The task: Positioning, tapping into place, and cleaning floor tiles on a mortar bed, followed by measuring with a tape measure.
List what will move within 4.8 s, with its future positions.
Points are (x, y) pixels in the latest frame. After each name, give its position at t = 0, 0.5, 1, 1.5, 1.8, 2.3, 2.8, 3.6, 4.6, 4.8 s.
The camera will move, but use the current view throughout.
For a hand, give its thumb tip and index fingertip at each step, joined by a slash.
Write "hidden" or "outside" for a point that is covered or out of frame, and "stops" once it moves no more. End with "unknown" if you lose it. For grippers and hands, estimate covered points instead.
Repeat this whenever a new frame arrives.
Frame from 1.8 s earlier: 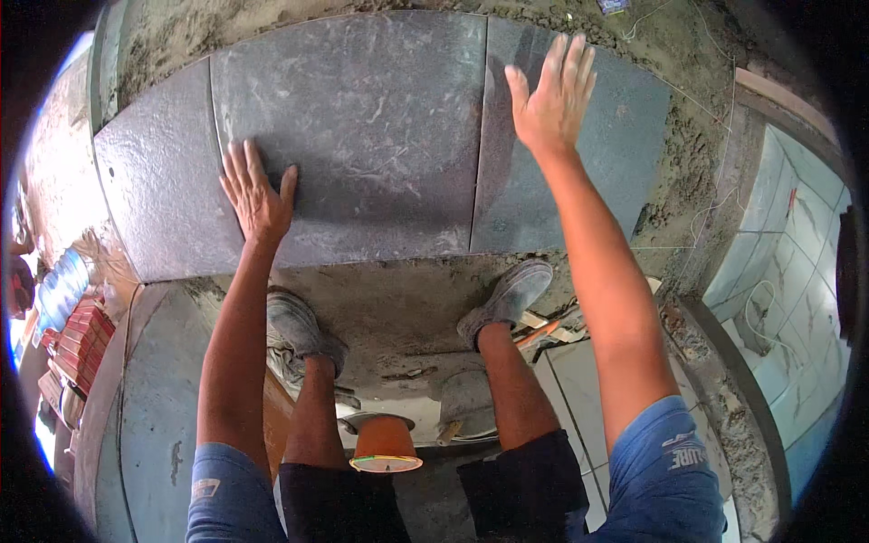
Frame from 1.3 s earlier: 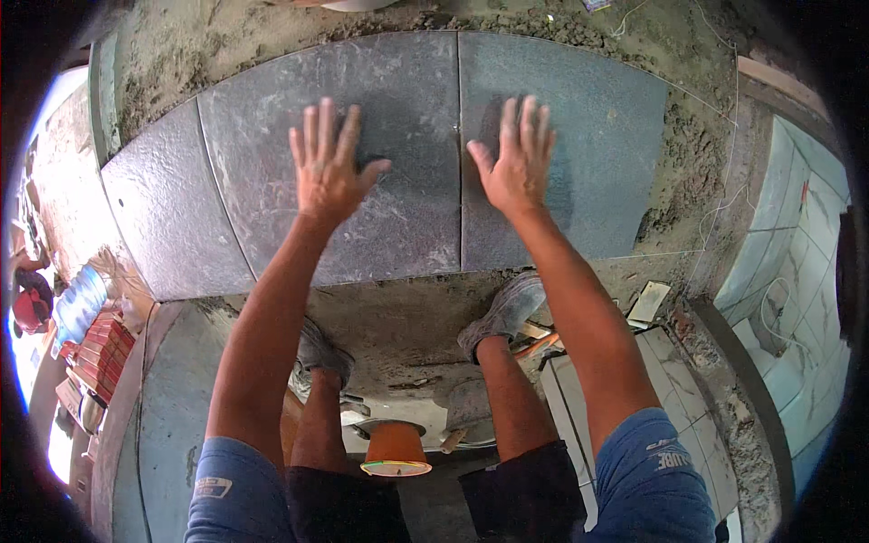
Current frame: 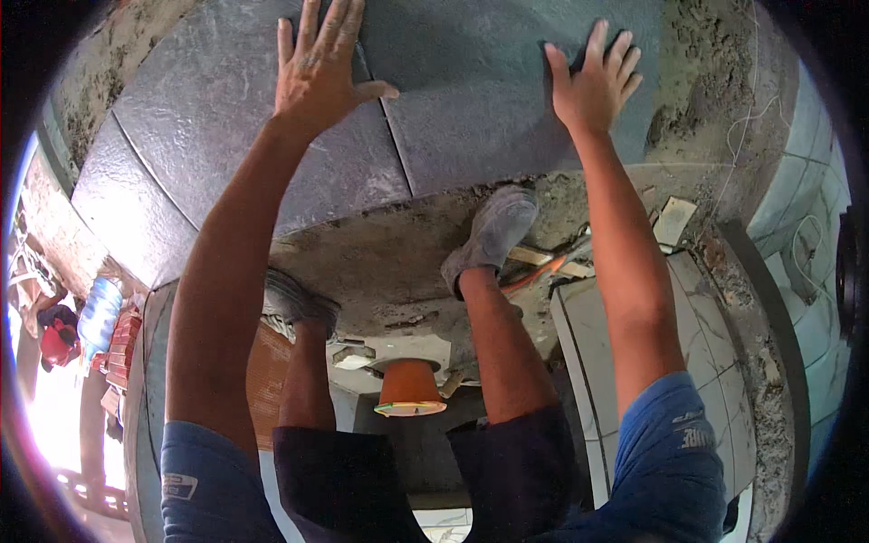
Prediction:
left hand: (396, 83)/outside (394, 83)/outside (400, 189)/(371, 146) (360, 203)/(317, 163) (302, 191)/(238, 166) (302, 192)/(239, 165) (275, 208)/(199, 189) (272, 213)/(193, 193) (261, 142)/(180, 127) (252, 146)/(173, 131)
right hand: (550, 46)/(613, 15) (565, 66)/(621, 42) (550, 93)/(599, 70) (429, 103)/(456, 51) (173, 112)/(161, 45) (198, 107)/(191, 44) (204, 79)/outside (303, 111)/(323, 37) (317, 96)/(322, 25) (226, 65)/outside

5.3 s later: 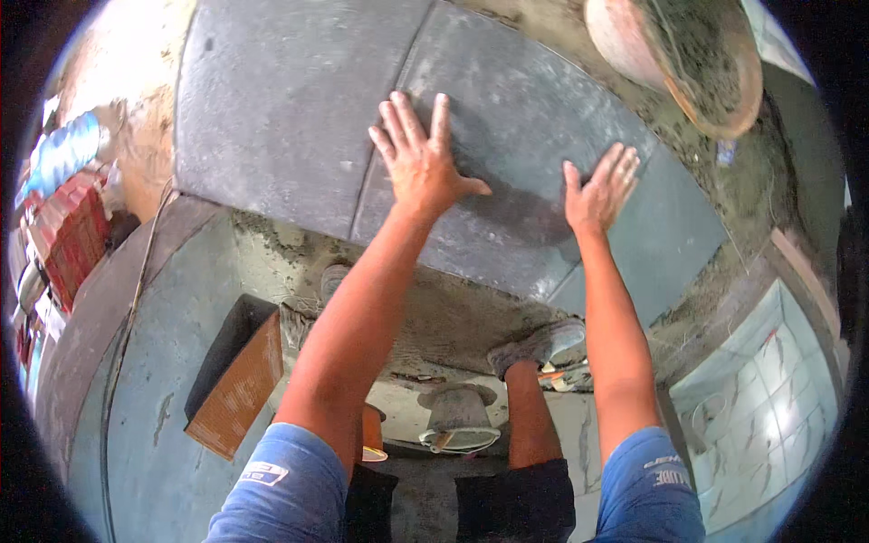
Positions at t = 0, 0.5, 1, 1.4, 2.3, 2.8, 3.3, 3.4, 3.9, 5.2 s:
left hand: (484, 185)/(441, 93) (472, 176)/(439, 86) (458, 168)/(431, 80) (507, 189)/(538, 120) (565, 258)/(627, 221) (566, 261)/(626, 223) (564, 266)/(623, 230) (560, 261)/(618, 223) (553, 256)/(611, 214) (503, 279)/(517, 229)
right hand: (565, 163)/(620, 145) (542, 188)/(602, 159) (542, 191)/(600, 163) (646, 229)/(689, 229) (666, 260)/(691, 276) (654, 252)/(687, 257) (571, 310)/(567, 305) (533, 308)/(523, 313) (629, 323)/(630, 329) (633, 331)/(626, 326)

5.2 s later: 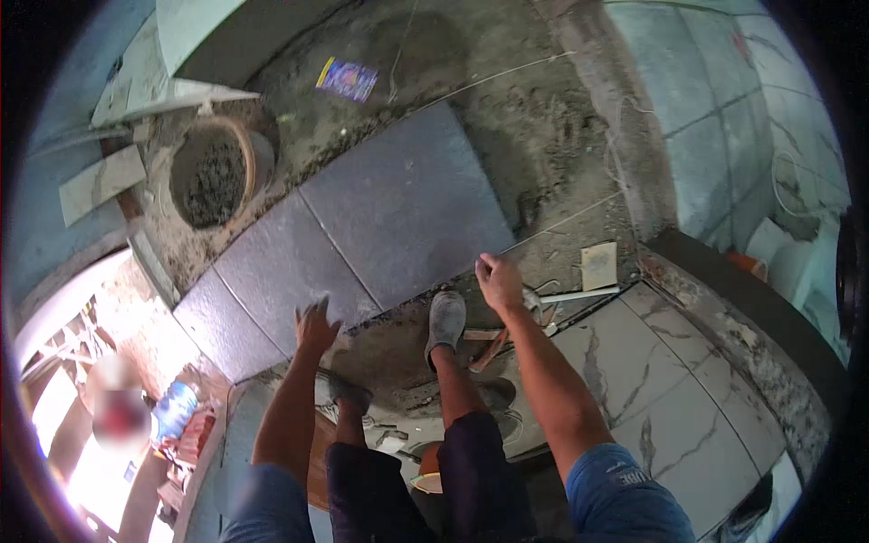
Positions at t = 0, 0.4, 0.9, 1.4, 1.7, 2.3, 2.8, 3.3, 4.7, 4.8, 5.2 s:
claw hammer with orange handle: (501, 338) (501, 338) (501, 338) (515, 331) (528, 327) (618, 60) (600, 47) (600, 40) (598, 28) (597, 20) (602, 29)
left hand: (340, 323)/(324, 296) (325, 395)/(305, 366) (279, 398)/(263, 368) (344, 304)/(336, 263) (402, 180)/(396, 141) (514, 198)/(495, 172) (488, 189)/(473, 169) (494, 191)/(476, 172) stops
right hand: (475, 262)/(482, 259) (525, 343)/(545, 324) (521, 327)/(538, 328) (486, 329)/(499, 323) (514, 329)/(520, 328) (611, 102)/(615, 90) (600, 71)/(600, 67) (605, 67)/(602, 59) (602, 58)/(597, 44) (602, 50)/(595, 35) (603, 57)/(597, 45)

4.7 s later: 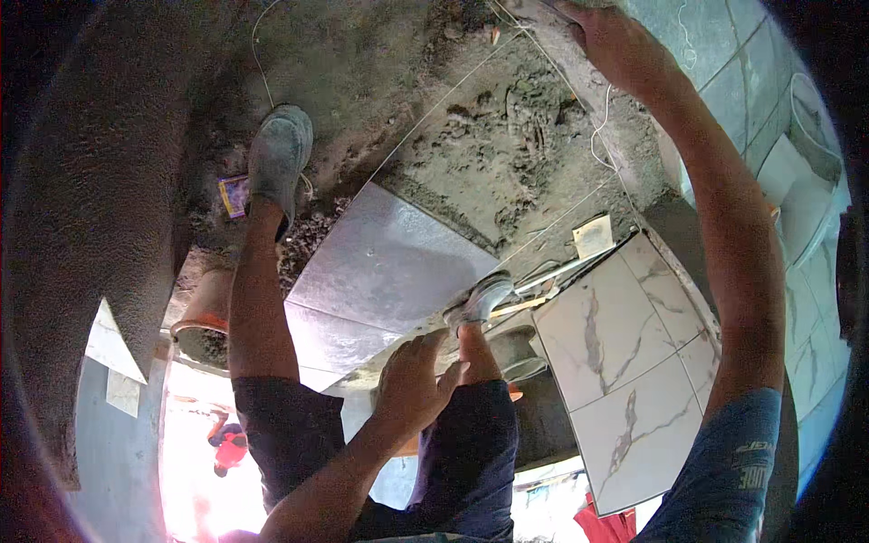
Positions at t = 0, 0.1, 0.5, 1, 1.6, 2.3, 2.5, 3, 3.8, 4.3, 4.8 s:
claw hammer with orange handle: (574, 24) (576, 28) (583, 29) (585, 39) (577, 35) (441, 174) (366, 101) (449, 137) (673, 381) (583, 301) (472, 339)
left hand: (458, 367)/(440, 333) (458, 365)/(440, 331) (457, 365)/(441, 331) (464, 365)/(443, 329) (464, 362)/(445, 328) (451, 361)/(434, 333) (447, 347)/(431, 333) (463, 377)/(438, 349) (345, 426)/(317, 419) (366, 319)/(331, 307) (350, 268)/(309, 270)
right hand: (578, 34)/(565, 3) (578, 31)/outside (580, 34)/(566, 6) (584, 30)/(572, 7) (592, 19)/outside (419, 139)/(423, 120) (350, 43)/(331, 52) (426, 152)/(426, 142) (656, 366)/(650, 346) (570, 290)/(573, 269) (449, 304)/(452, 284)

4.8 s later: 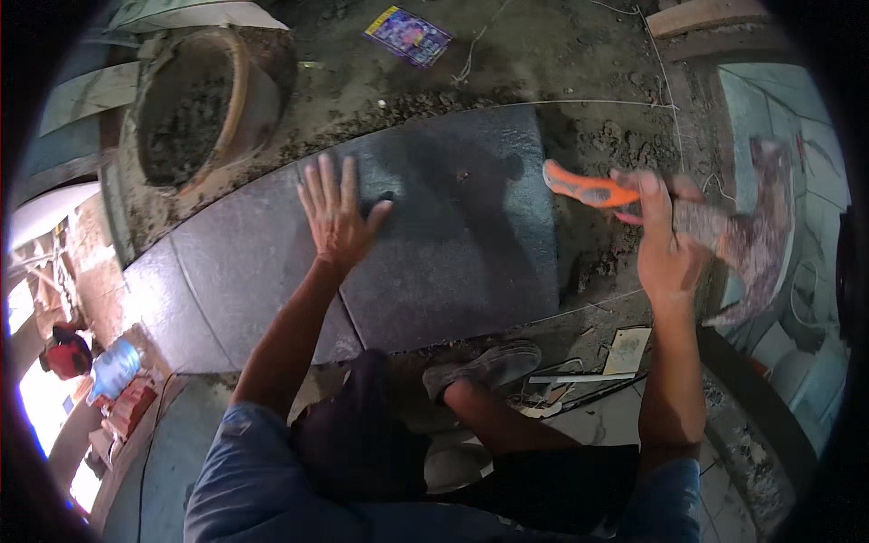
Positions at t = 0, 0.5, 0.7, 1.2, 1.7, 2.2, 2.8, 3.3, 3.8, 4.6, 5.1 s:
claw hammer with orange handle: (672, 216) (641, 194) (623, 178) (619, 193) (607, 220) (610, 208) (596, 177) (438, 406) (446, 394) (555, 265) (564, 251)
right hand: (634, 182)/(623, 185) (583, 147)/(584, 157) (580, 139)/(580, 156) (584, 145)/(575, 157) (606, 190)/(593, 197) (600, 172)/(592, 173) (619, 127)/(614, 145) (419, 407)/(424, 400) (425, 392)/(430, 385) (539, 233)/(540, 238) (535, 221)/(546, 229)

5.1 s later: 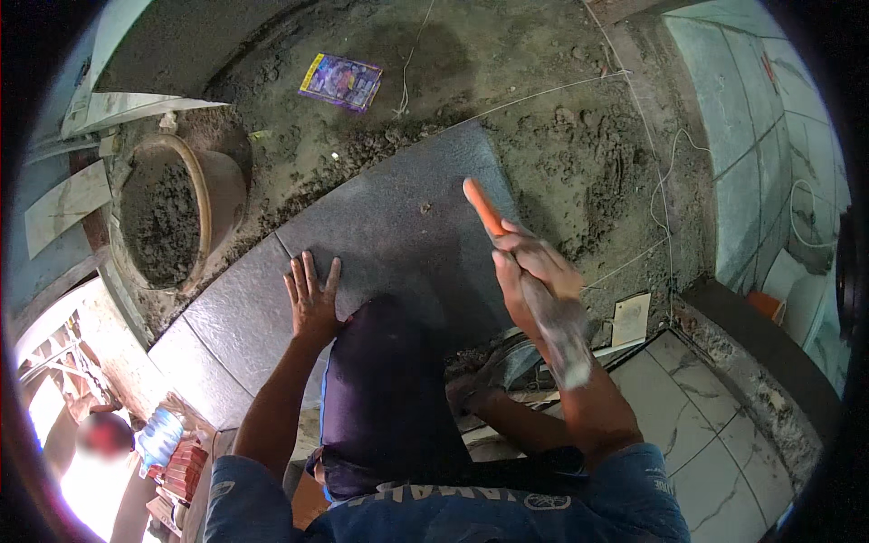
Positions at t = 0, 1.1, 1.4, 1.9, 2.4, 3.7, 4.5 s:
claw hammer with orange handle: (527, 271) (537, 235) (601, 246) (616, 292) (575, 279) (503, 374) (525, 398)
left hand: (353, 314)/(336, 258) (334, 296)/(334, 260) (331, 291)/(332, 259) (339, 297)/(321, 250) (348, 320)/(333, 247) (391, 355)/(367, 308) (387, 364)/(367, 309)
right hand: (495, 250)/(506, 254) (510, 207)/(514, 210) (548, 224)/(552, 189) (575, 275)/(585, 269) (538, 265)/(543, 252) (486, 365)/(487, 359) (504, 386)/(506, 377)

